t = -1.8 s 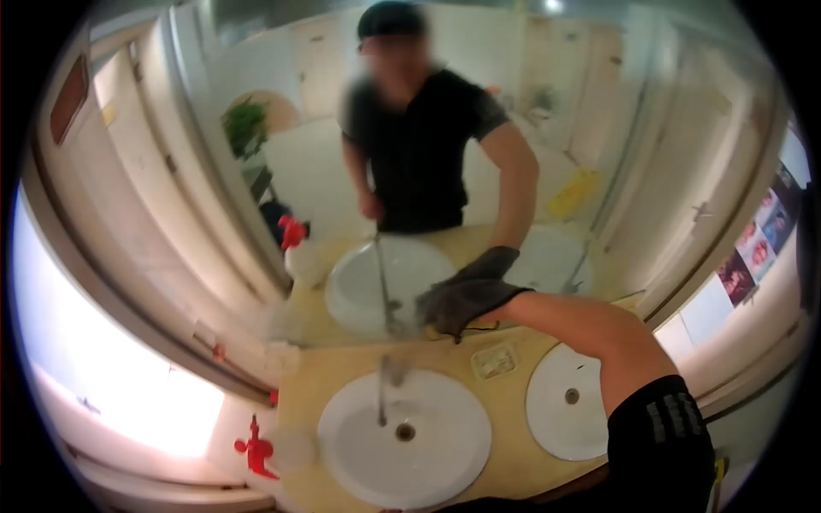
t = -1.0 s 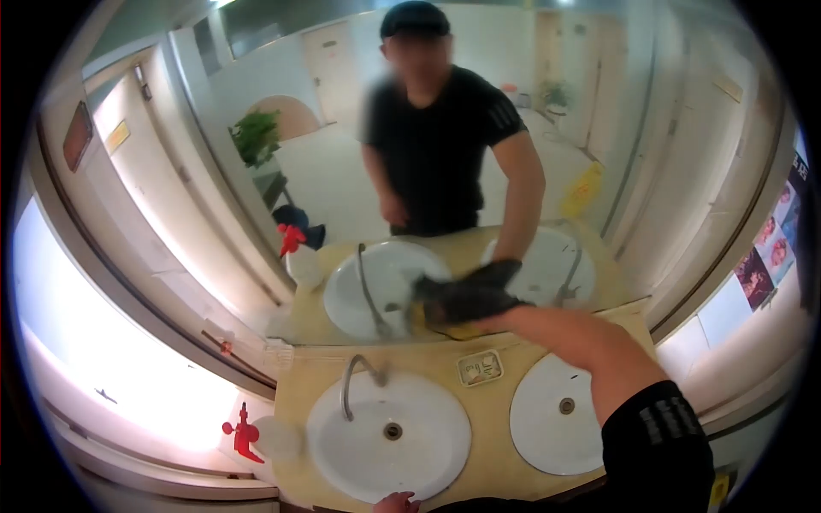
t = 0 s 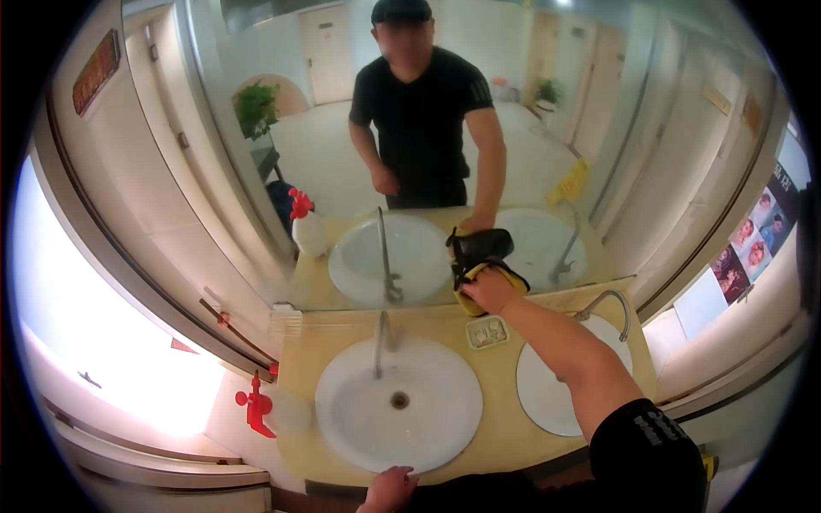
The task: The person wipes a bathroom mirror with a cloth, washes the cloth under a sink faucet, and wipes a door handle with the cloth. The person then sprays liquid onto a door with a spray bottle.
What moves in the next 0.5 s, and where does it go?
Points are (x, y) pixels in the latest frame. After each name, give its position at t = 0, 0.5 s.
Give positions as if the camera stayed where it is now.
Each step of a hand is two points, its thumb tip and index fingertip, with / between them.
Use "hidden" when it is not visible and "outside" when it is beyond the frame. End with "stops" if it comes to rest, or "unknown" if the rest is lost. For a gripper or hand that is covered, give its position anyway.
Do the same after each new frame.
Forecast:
yellow and dark gray cloth: (488, 285) (489, 413)
left hand: (416, 476)/(409, 467) (467, 395)/(465, 378)
right hand: (464, 291)/(457, 285) (507, 370)/(491, 375)

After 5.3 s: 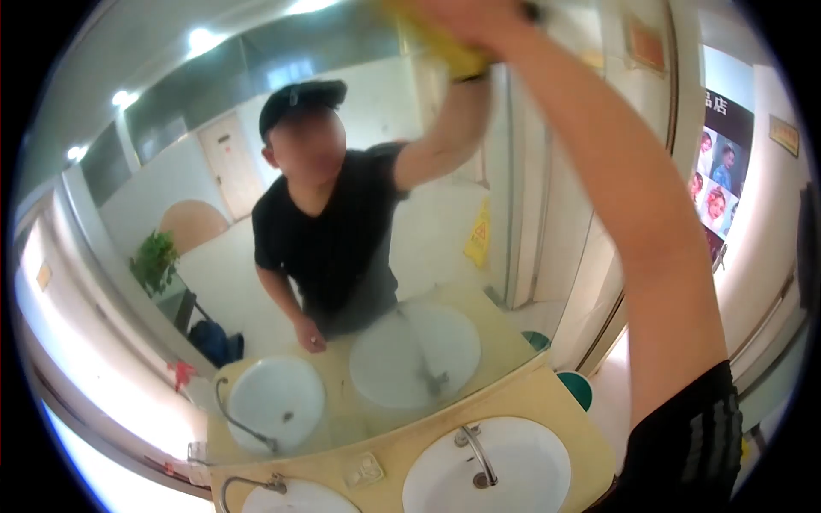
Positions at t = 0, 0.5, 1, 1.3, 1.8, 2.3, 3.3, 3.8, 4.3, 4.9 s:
yellow and dark gray cloth: hidden (317, 302) (490, 189) (468, 251) (434, 392) (458, 240) (533, 348) (537, 336) (541, 322) (507, 353)

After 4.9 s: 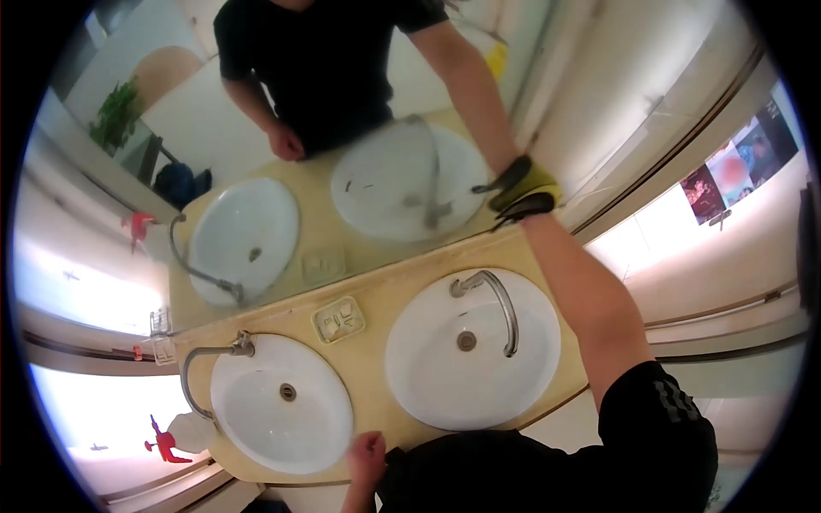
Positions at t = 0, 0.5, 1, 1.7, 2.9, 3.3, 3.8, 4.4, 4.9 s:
yellow and dark gray cloth: (526, 199) (620, 145) (428, 228) (380, 21) (247, 278) (337, 238) (137, 284) (218, 231) (115, 304)
left hand: (381, 439)/(379, 436) (361, 439)/(358, 437) (380, 439)/(378, 438) (376, 445)/(373, 441) (341, 497)/(339, 495) (334, 502)/(333, 500) (326, 510)/(325, 508) (281, 496)/(281, 493) outside
right hand: (510, 171)/(513, 156) (624, 75)/(593, 63) (424, 234)/(410, 238) (371, 80)/(324, 31) (271, 283)/(247, 287) (357, 245)/(335, 246) (163, 290)/(138, 292) (236, 241)/(215, 234) (132, 311)/(118, 312)

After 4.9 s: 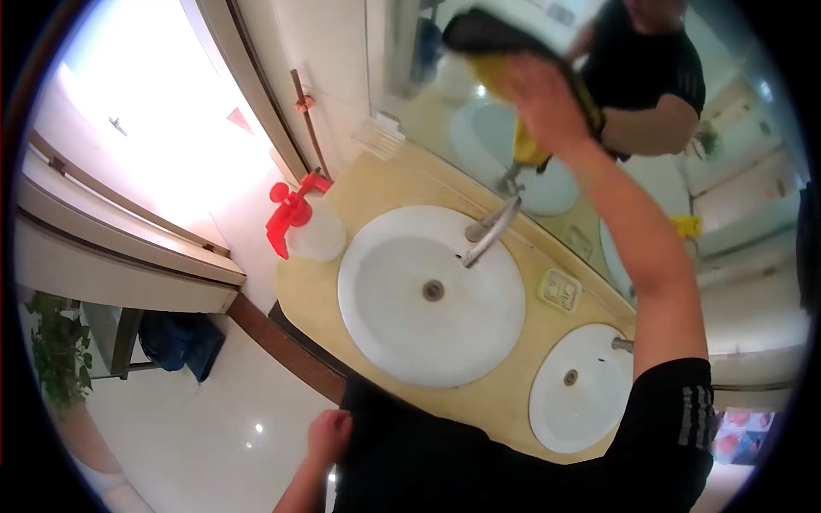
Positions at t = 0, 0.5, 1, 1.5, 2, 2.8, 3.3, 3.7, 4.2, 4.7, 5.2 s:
yellow and dark gray cloth: (520, 77) (585, 212) (436, 18) (439, 145) (516, 187) (388, 87) outside hidden (458, 33) outside (529, 315)
left hand: (350, 419)/(347, 416) (304, 348)/(303, 345) (290, 317)/(289, 315) (273, 331)/(274, 331) (270, 316)/(270, 316) (258, 312)/(259, 313) (264, 297)/(265, 297) (265, 288)/(267, 290) (254, 295)/(256, 297) (265, 313)/(265, 311) (322, 343)/(318, 336)
right hand: (528, 106)/(507, 82) (592, 235)/(579, 220) (449, 42)/(428, 17) (448, 165)/(431, 147) (530, 202)/(518, 198) (382, 99)/(368, 85) outside unknown

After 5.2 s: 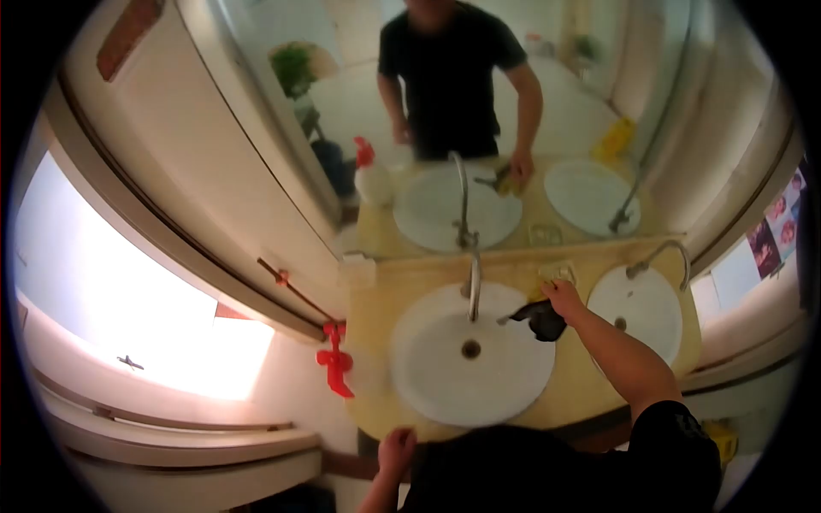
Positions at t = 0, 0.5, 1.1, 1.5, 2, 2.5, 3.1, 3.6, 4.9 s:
yellow and dark gray cloth: (541, 314) (465, 352) (459, 341) (463, 347) (460, 346) (458, 351) (480, 344) (470, 340) (464, 340)
left hand: (414, 434)/(409, 432) (464, 348)/(466, 347) (468, 335)/(464, 334) (458, 359)/(448, 351) (455, 355)/(449, 340) (475, 357)/(467, 352) (441, 364)/(442, 365) (428, 350)/(426, 352) (462, 350)/(444, 329)
right hand: (541, 291)/(545, 294) (482, 323)/(484, 321) (488, 287)/(488, 279) (472, 335)/(469, 340) (471, 342)/(464, 333) (468, 342)/(459, 349) (492, 304)/(491, 312) (502, 306)/(496, 307) (470, 315)/(461, 324)

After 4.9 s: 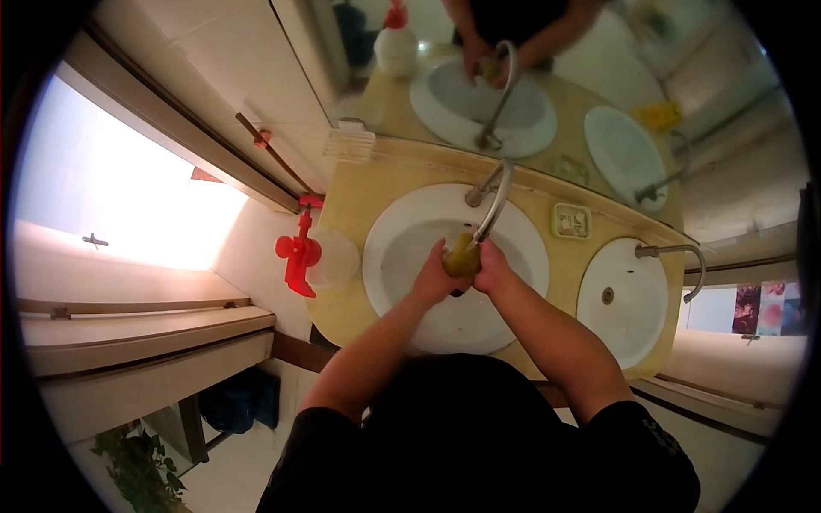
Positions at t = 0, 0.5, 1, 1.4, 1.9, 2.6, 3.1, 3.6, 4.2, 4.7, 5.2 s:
yellow and dark gray cloth: (462, 258) (467, 269) (464, 263) (460, 262) (457, 260) (456, 263) (462, 270) (458, 260) (465, 275) (465, 267) (462, 273)
left hand: (457, 270)/(443, 239) (452, 270)/(454, 253) (457, 267)/(455, 261) (450, 270)/(449, 262) (450, 250)/(463, 252) (439, 249)/(445, 241) (471, 278)/(465, 283) (408, 254)/(424, 251) (442, 256)/(455, 256) (456, 253)/(463, 254) (440, 267)/(437, 270)
right hand: (475, 230)/(462, 237) (469, 263)/(463, 264) (471, 272)/(473, 268) (470, 272)/(470, 260) (457, 269)/(461, 260) (482, 256)/(475, 257) (468, 255)/(461, 262) (504, 244)/(496, 243) (470, 257)/(468, 264) (466, 253)/(460, 265) (478, 241)/(466, 247)

